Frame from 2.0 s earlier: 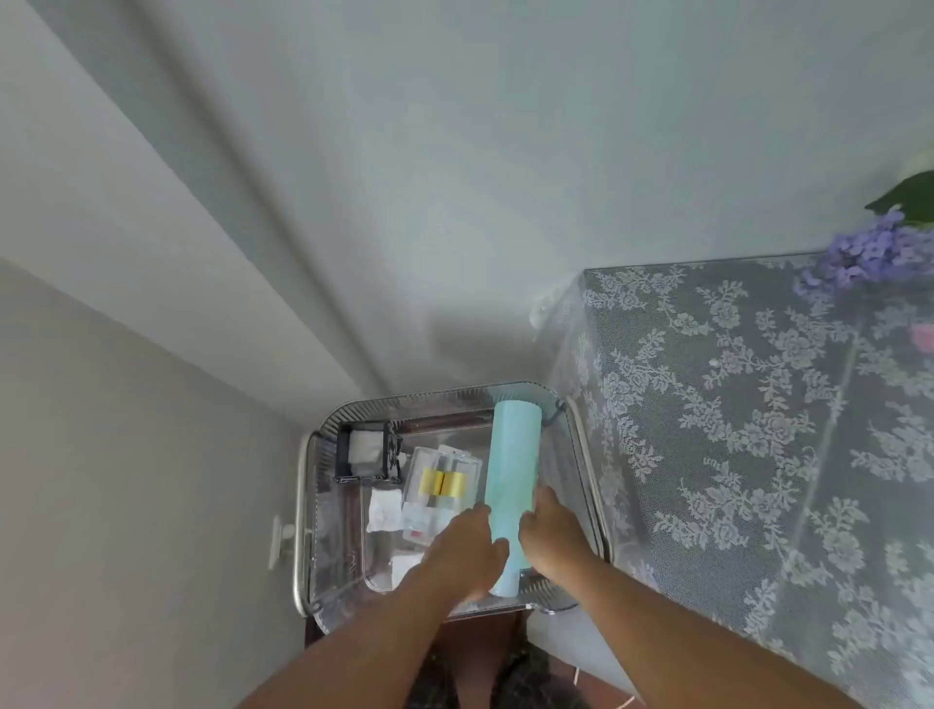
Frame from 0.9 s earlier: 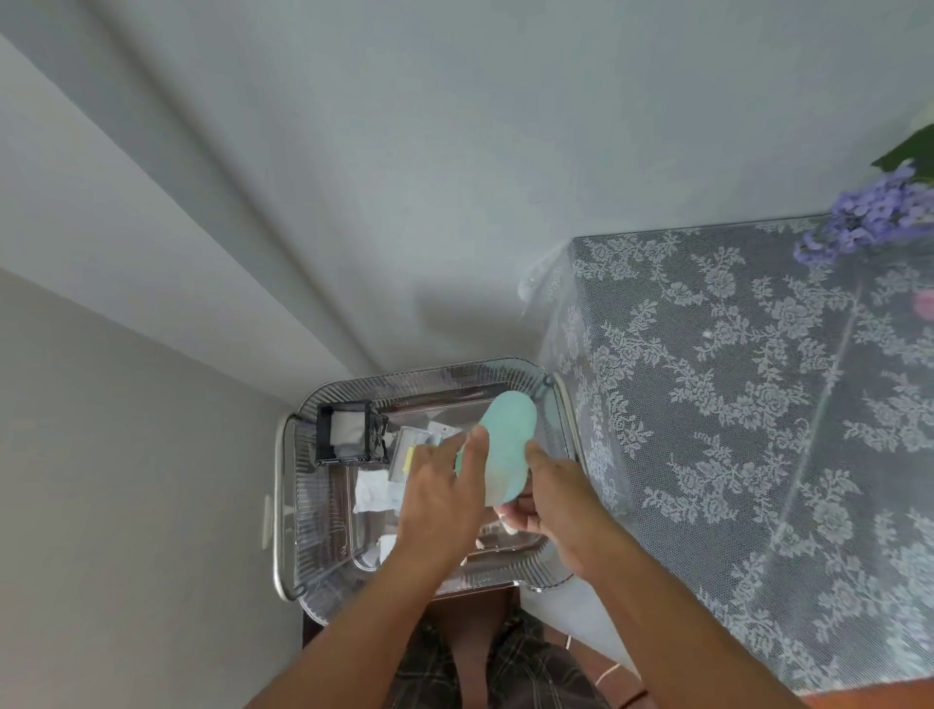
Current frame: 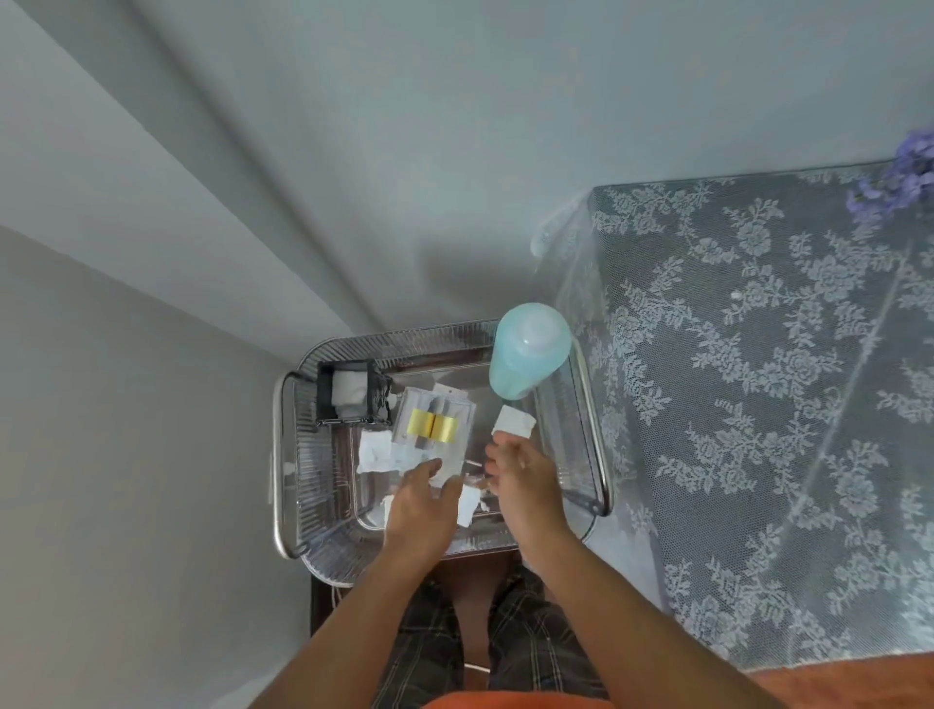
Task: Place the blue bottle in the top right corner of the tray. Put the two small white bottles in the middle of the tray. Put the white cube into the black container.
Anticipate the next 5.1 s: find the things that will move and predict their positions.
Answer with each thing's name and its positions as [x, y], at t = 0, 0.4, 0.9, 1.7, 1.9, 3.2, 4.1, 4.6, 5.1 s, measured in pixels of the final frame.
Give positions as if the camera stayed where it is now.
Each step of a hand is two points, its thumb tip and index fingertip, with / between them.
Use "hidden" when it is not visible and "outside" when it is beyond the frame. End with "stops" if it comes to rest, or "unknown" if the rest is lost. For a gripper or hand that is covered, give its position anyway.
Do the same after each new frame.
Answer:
small white bottle with yellow label: [445, 431] [445, 431] [464, 398] [465, 374] stops
small white bottle with yellow label: [416, 422] [416, 422] [416, 422] [421, 425] [418, 421] [426, 380] stops
white square cotton pad: [514, 424] [514, 424] [514, 424] [514, 424] [514, 424] [508, 425] [324, 397] hidden hidden
white square cotton pad: hidden [524, 472] [524, 472] [524, 472] [524, 472] hidden hidden hidden [494, 491]
white square cotton pad: [390, 510] [390, 510] hidden hidden hidden hidden hidden [341, 400] [345, 387]
left hand: [455, 474]/[440, 459] [449, 470]/[438, 453] [469, 423]/[455, 391] [423, 456]/[398, 429] [418, 453]/[395, 429] [435, 447]/[423, 427] [401, 507]/[391, 503] [328, 404]/[315, 399] [382, 414]/[355, 396]
right hand: [494, 444]/[483, 437] [463, 477]/[445, 477] [478, 433]/[461, 435] [445, 451]/[443, 442] [435, 463]/[423, 456] [518, 422]/[513, 404] [341, 381]/[342, 380] [455, 465]/[450, 463] [508, 481]/[505, 456]

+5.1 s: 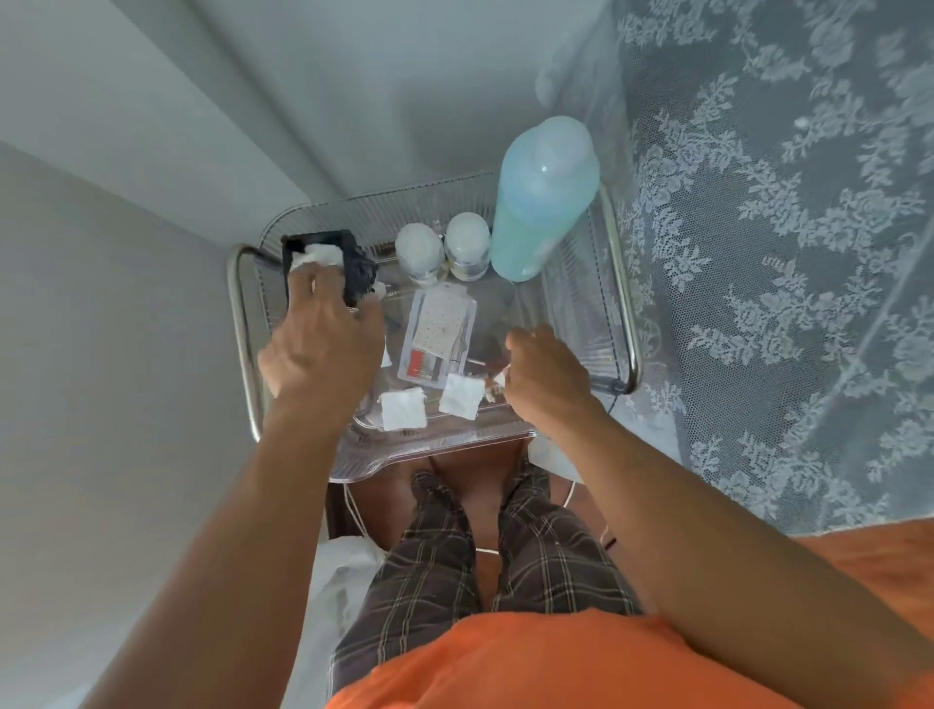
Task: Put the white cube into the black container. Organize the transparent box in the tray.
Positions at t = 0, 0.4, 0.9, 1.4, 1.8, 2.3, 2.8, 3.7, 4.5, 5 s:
white square cotton pad: [502, 379] [503, 394] [319, 259] [317, 276] [317, 276] hidden hidden hidden hidden hidden
white square cotton pad: [385, 355] [385, 355] [385, 355] [358, 343] [335, 327] [313, 246] [305, 281] hidden hidden hidden
white square cotton pad: [461, 396] [461, 396] [461, 396] [461, 396] [455, 403] [449, 381] [321, 241] [312, 275] hidden hidden
white square cotton pad: [403, 409] [403, 409] [403, 409] [403, 409] [403, 409] [403, 409] [403, 409] [417, 411] [337, 272] [323, 267]
white square cotton pad: [317, 260] [321, 263] [296, 278] hidden hidden hidden hidden hidden hidden hidden
left hand: [366, 293]/[332, 275] [373, 297]/[333, 275] [408, 388]/[381, 372] [405, 369]/[386, 351] [384, 361]/[360, 336] [368, 280]/[329, 260] [362, 326]/[328, 317] [401, 407]/[396, 373] [315, 264]/[309, 246] [413, 347]/[401, 323]
right hand: [517, 369]/[513, 343] [523, 376]/[514, 357] [333, 236]/[342, 237] [360, 252]/[371, 250] [465, 395]/[467, 372] [460, 365]/[463, 367] [334, 224]/[338, 222] [445, 412]/[444, 379] [500, 473]/[494, 450] [468, 372]/[469, 341]

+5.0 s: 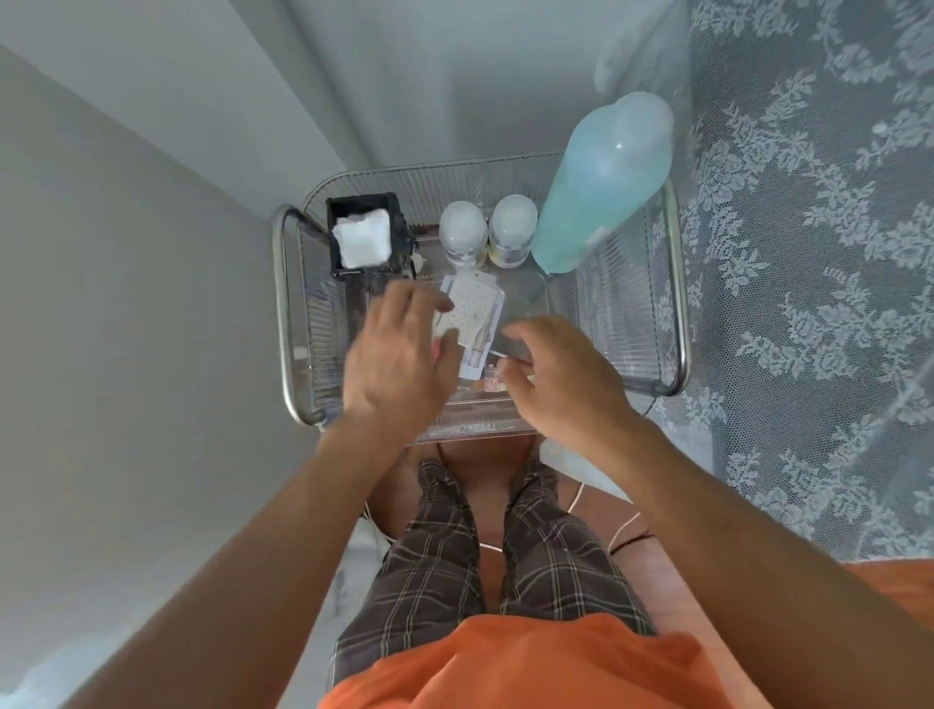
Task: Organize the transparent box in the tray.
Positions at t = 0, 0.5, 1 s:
left hand: [452, 326]/[442, 301] [477, 372]/[445, 313] [476, 369]/[443, 310]
right hand: [505, 358]/[507, 327] [495, 372]/[505, 302] [492, 368]/[506, 298]

